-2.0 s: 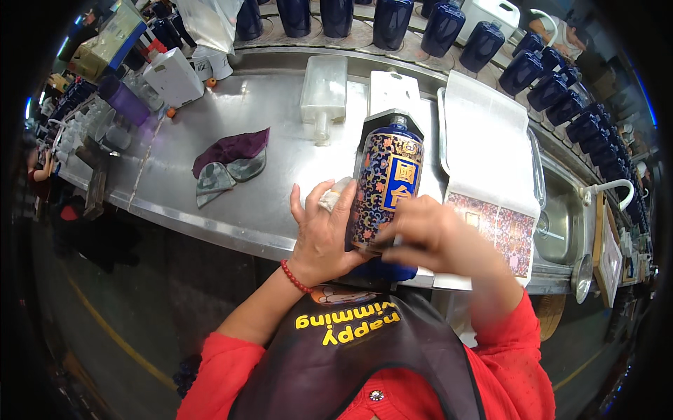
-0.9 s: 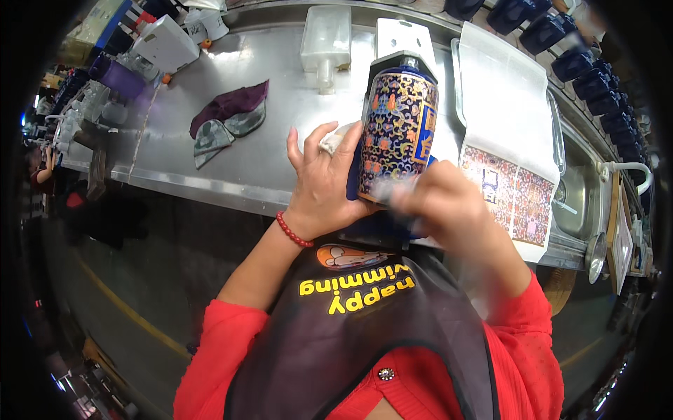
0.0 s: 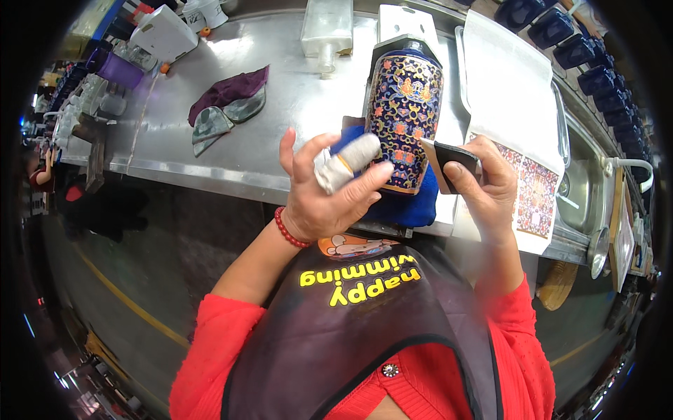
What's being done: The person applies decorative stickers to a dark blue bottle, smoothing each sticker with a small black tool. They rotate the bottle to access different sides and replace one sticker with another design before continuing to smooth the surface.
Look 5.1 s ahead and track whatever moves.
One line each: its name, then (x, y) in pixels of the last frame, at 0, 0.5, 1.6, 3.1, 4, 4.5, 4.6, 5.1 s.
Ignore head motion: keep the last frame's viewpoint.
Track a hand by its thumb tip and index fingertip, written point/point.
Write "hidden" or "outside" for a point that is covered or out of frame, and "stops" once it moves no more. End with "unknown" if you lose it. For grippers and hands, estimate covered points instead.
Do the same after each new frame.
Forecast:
small black squeegee: (450, 165) (443, 167) (444, 167) (413, 147) (456, 156) (462, 156) stops
left hand: (376, 193)/(383, 164) (366, 192)/(386, 190) (368, 202)/(383, 176) (387, 191)/(365, 124) (406, 211)/(401, 135) (405, 223)/(411, 147) (408, 224)/(416, 149) (405, 193)/(422, 124)
right hand: (445, 167)/(448, 159) (440, 165)/(444, 163) (438, 162)/(442, 159) (409, 162)/(410, 138) (453, 151)/(455, 146) (456, 148)/(458, 143) stops

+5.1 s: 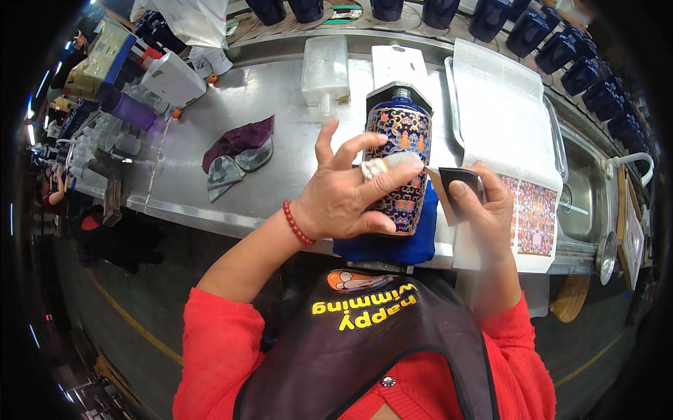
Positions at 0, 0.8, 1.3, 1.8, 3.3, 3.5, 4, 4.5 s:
small black squeegee: (455, 191) (412, 143) (461, 174) hidden (416, 198) (446, 205) (403, 273) (399, 266)
left hand: (400, 235)/(414, 169) (384, 281)/(394, 229) (391, 236)/(402, 182) (406, 232)/(428, 187) (383, 200)/(393, 146) (383, 240)/(363, 167) (391, 231)/(372, 158) (369, 164)/(365, 115)
right hand: (450, 184)/(452, 181) (402, 169)/(410, 162) (457, 163)/(454, 158) unknown

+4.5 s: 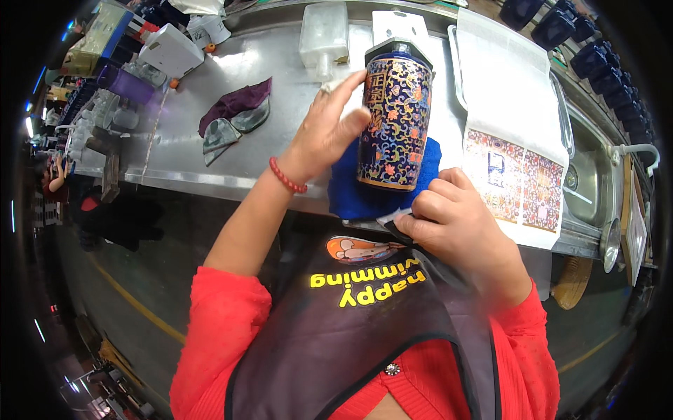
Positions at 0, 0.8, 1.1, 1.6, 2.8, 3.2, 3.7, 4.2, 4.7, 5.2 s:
dark blue bottle with full floral decoration: (394, 122) (381, 140) (349, 152) (175, 273) (240, 331) hidden hidden hidden hidden hidden
small black squeegee: (397, 225) (406, 243) (405, 244) (275, 262) hidden hidden hidden hidden hidden (447, 145)
dark blue glossy bottle: hidden hidden hidden hidden hidden hidden outside outside (410, 146) (397, 129)
left hand: (365, 113)/(363, 71) (387, 50)/(385, 68) (304, 78)/(308, 74) (130, 284)/(128, 277) (231, 321)/(231, 330) (227, 307)/(221, 314) (257, 287)/(252, 287) (202, 258)/(198, 252) (433, 167)/(390, 47) (400, 82)/(398, 80)
right hand: (417, 222)/(408, 215) (409, 237)/(395, 230) (407, 239)/(392, 234) (269, 260)/(270, 250) (221, 146)/(197, 137) (237, 179)/(219, 166) outside outside (470, 37)/(441, 40) (435, 92)/(425, 85)

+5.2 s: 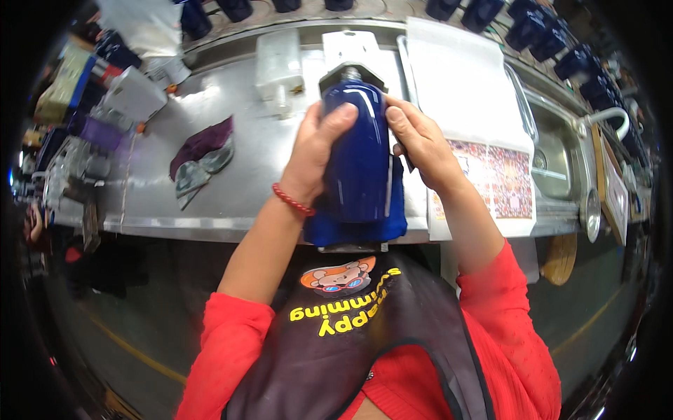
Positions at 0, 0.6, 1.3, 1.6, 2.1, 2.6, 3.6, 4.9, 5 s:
small black squeegee: (408, 157) (466, 162) (491, 141) hidden hidden hidden hidden hidden hidden
dark blue glossy bottle: (356, 152) (353, 142) stops
floral sticker with gold characters on blue: (469, 176) (469, 176) (451, 177) (454, 173) (475, 169) (455, 95) (464, 94) (396, 169) (370, 168)
left hand: (353, 106)/(352, 103) (357, 131)/(332, 87) (426, 138)/(407, 138) (420, 144)/(416, 144) (471, 143)/(461, 145) (368, 218)/(378, 169) (345, 211)/(356, 168) (351, 156)/(337, 134) (329, 121)/(328, 132)
right hand: (389, 110)/(379, 103) (469, 176)/(454, 159) (487, 154)/(473, 139) (483, 152)/(471, 135) (487, 149)/(491, 146) (466, 77)/(470, 76) (472, 50)/(492, 57) (413, 126)/(436, 125) (376, 109)/(390, 109)

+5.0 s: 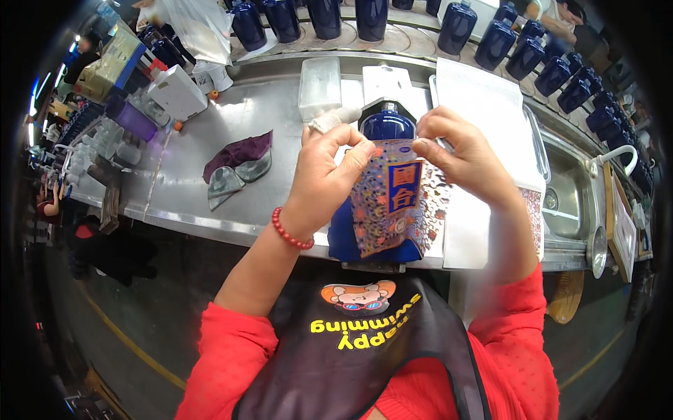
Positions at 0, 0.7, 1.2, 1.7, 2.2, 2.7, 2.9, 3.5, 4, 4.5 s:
floral sticker with gold characters on blue: (400, 196) (385, 182) stops
left hand: (369, 150)/(366, 160) (351, 138)/(345, 122) (378, 180)/(368, 134) (377, 182)/(365, 131) (375, 184)/(360, 133) (379, 185)/(365, 129) (379, 182)/(366, 127) (374, 213)/(369, 133) (373, 216)/(368, 132) (377, 208)/(367, 131)
right hand: (410, 145)/(422, 146) (427, 152)/(429, 130) (403, 182)/(413, 140) (400, 187)/(413, 139) (399, 194)/(415, 139) (403, 177)/(414, 133) (403, 174)/(413, 131) (399, 228)/(412, 143) (401, 229)/(413, 142) (400, 226)/(413, 137)

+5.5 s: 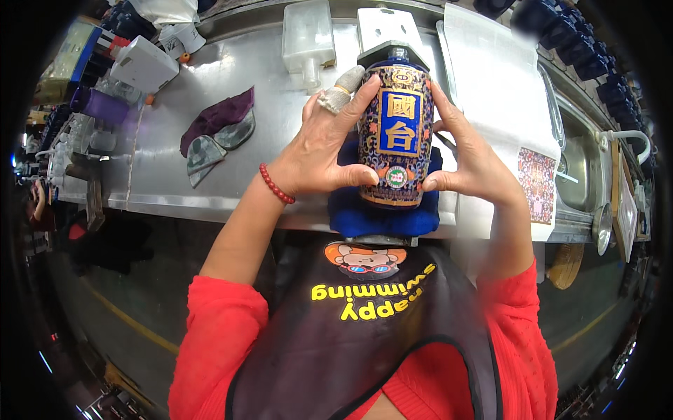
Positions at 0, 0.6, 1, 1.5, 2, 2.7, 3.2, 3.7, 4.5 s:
small black squeegee: (441, 128) (440, 133) (440, 137) (441, 138) (406, 119) (426, 100) (445, 120) (445, 118) (422, 166)
left hand: (377, 188)/(377, 85) (374, 194)/(378, 84) (374, 196)/(378, 85) (375, 197)/(375, 85) (379, 200)/(368, 85) (377, 176)/(363, 93) (383, 143)/(360, 80) (409, 198)/(370, 104) (396, 210)/(358, 126)
right hand: (422, 205)/(433, 83) (421, 205)/(433, 82) (421, 209)/(434, 84) (421, 209)/(433, 89) (415, 114)/(421, 101) (421, 121)/(428, 116) (446, 101)/(440, 110) (449, 103)/(438, 109) (418, 160)/(422, 148)

